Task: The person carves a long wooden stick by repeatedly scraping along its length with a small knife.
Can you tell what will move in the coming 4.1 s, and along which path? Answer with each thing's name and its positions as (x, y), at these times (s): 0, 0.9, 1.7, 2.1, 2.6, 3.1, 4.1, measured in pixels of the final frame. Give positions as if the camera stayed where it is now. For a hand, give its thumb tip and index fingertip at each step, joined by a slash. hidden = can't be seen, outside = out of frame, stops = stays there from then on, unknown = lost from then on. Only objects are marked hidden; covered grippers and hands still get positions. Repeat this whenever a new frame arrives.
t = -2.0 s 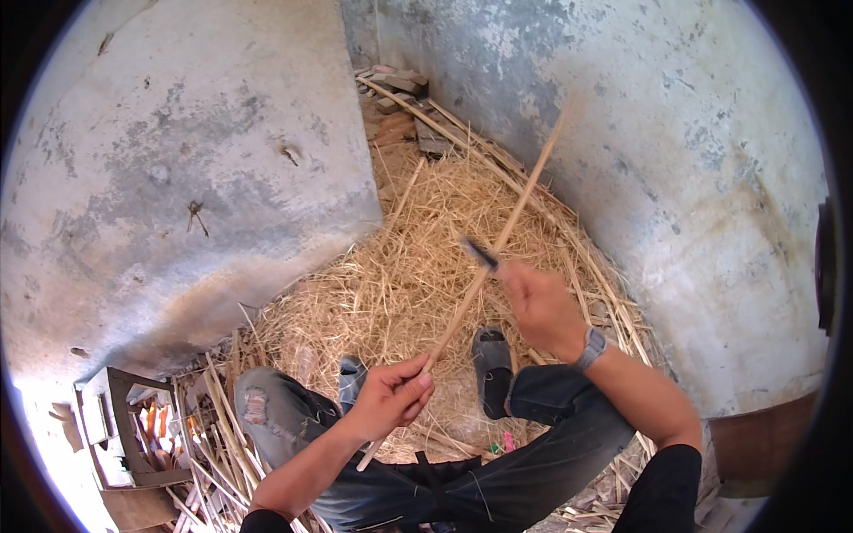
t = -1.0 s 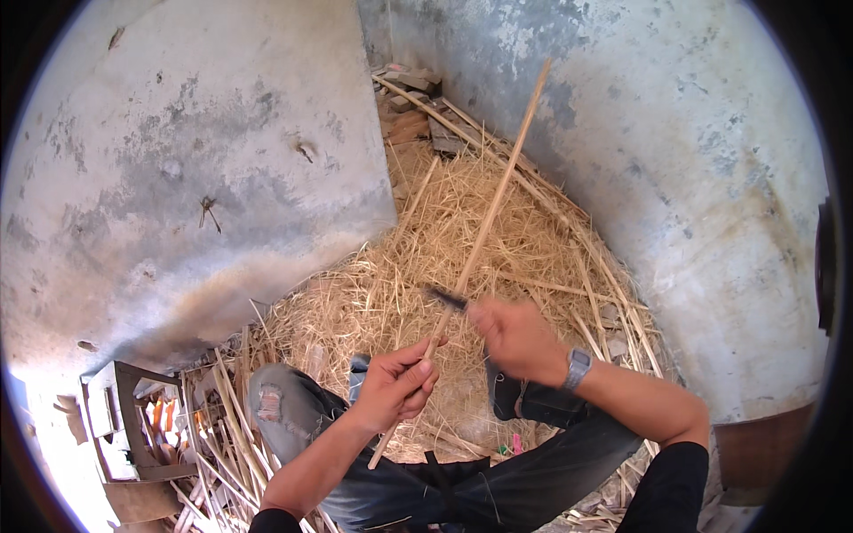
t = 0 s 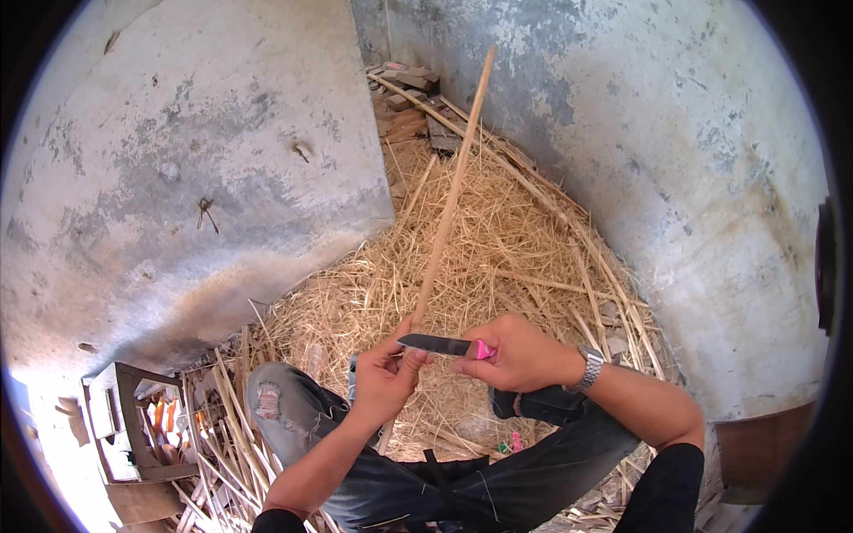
long thin wooden stick: (437, 253) (491, 332) (439, 326) (448, 346) (436, 331) (425, 360) (419, 378)
small knife with pink handle: (465, 348) (564, 235) (457, 339) (572, 201) (467, 341) (530, 235) (465, 345)
left hand: (424, 353)/(417, 320) (430, 435)/(458, 402) (424, 365)/(437, 338) (422, 390)/(434, 353) (420, 378)/(426, 340) (414, 393)/(421, 359) (436, 370)/(443, 336)
right hand: (458, 366)/(466, 351) (548, 233)/(533, 249) (449, 351)/(477, 347) (573, 204)/(576, 235) (469, 335)/(497, 336) (525, 250)/(541, 274) (456, 358)/(488, 351)

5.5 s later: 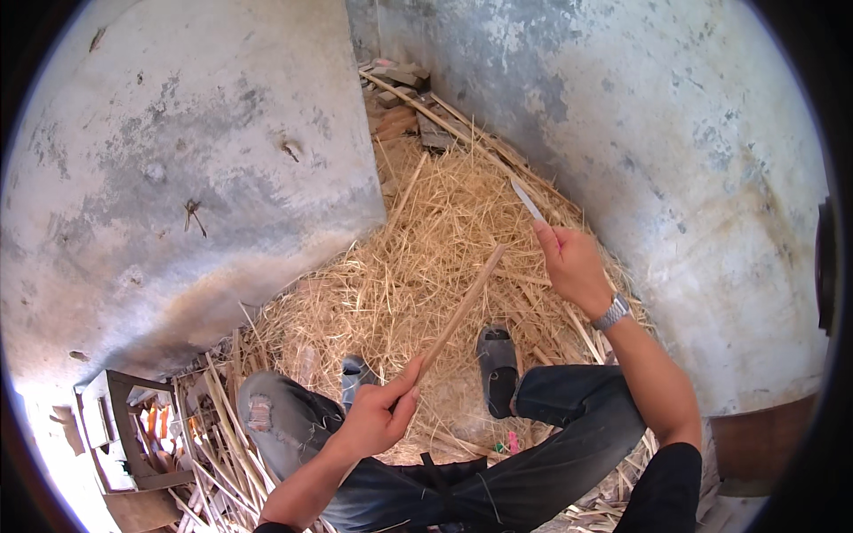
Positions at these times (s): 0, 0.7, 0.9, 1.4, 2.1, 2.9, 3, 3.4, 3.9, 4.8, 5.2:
small knife with pink handle: (540, 220) (546, 202) (539, 225) (505, 249) (508, 281) (503, 272) (519, 292) (473, 318) (561, 217) (465, 306) (437, 346)
left hand: (414, 393)/(419, 355) (414, 390)/(414, 356) (409, 388)/(412, 354) (401, 384)/(423, 363) (405, 386)/(445, 374) (414, 382)/(442, 365) (414, 381)/(442, 364) (414, 385)/(435, 359) (391, 391)/(417, 369) (424, 361)/(436, 329) (417, 360)/(420, 321)
right hand: (529, 235)/(545, 265) (530, 221)/(545, 243) (539, 232)/(553, 264) (484, 278)/(511, 298) (467, 310)/(467, 302) (518, 279)/(513, 279) (505, 293)/(509, 294) (471, 325)/(492, 318) (562, 218)/(572, 234) (453, 325)/(469, 321) (436, 353)/(459, 346)

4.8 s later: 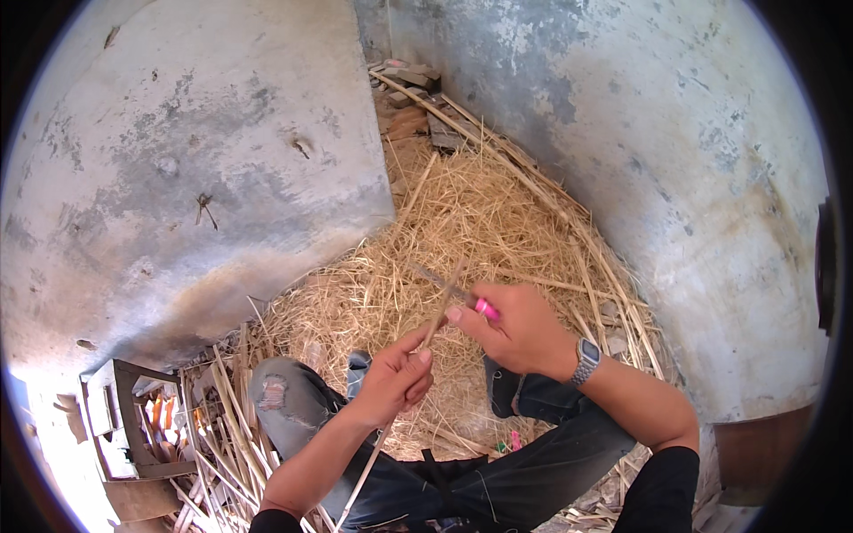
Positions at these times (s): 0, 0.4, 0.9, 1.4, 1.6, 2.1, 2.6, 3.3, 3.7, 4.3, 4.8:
long thin wooden stick: (399, 398) (394, 401) (401, 402) (399, 405) (400, 405) (401, 405) (397, 405) (401, 405) (399, 406) (399, 409) (435, 386)
small knife with pink handle: (469, 298) (442, 338) (483, 280) (509, 251) (465, 319) (455, 324) (449, 338) (487, 279) (443, 348) (492, 253) (513, 235)
left hand: (429, 352)/(442, 322) (422, 352)/(426, 314) (422, 369)/(429, 329) (422, 377)/(426, 337) (425, 369)/(421, 332) (426, 376)/(427, 340) (424, 374)/(424, 340) (422, 372)/(426, 340) (414, 363)/(425, 340) (414, 374)/(419, 345) (440, 391)/(442, 357)
right hand: (457, 317)/(473, 314) (440, 345)/(464, 339) (480, 289)/(499, 304) (500, 267)/(516, 284) (461, 323)/(485, 327) (456, 322)/(483, 328) (442, 350)/(475, 348) (483, 284)/(508, 302) (436, 360)/(468, 356) (483, 268)/(505, 286) (493, 251)/(490, 258)

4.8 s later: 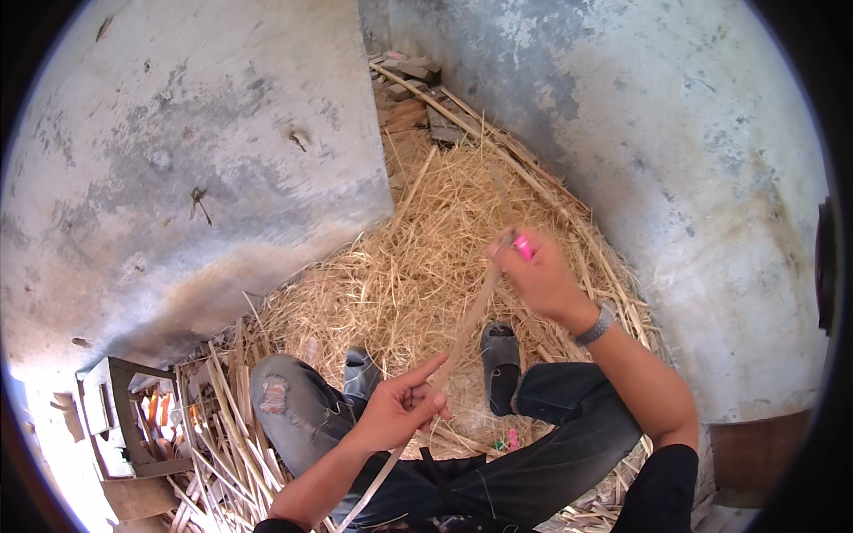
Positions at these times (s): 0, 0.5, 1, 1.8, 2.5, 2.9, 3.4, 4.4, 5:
long thin wooden stick: (435, 389) (469, 420) (405, 443) (437, 417) (409, 437) (443, 407) (489, 363) (469, 368) (475, 352)
small knife with pink handle: (517, 233) (644, 265) (568, 311) (486, 380) (551, 298) (530, 332) (482, 392) (569, 272) (520, 324)
left hand: (439, 393)/(442, 358) (427, 449)/(447, 421) (397, 455)/(412, 431) (418, 442)/(432, 420) (333, 501)/(339, 497) (347, 487)/(350, 477) (411, 453)/(415, 430) (377, 468)/(388, 455) (399, 454)/(397, 435)
right hand: (496, 250)/(493, 257) (647, 270)/(632, 267) (569, 319)/(568, 338) (488, 388)/(498, 400) (556, 305)/(558, 328) (539, 334)/(539, 353) (489, 399)/(498, 410) (575, 276)/(572, 295) (529, 330)/(529, 348)

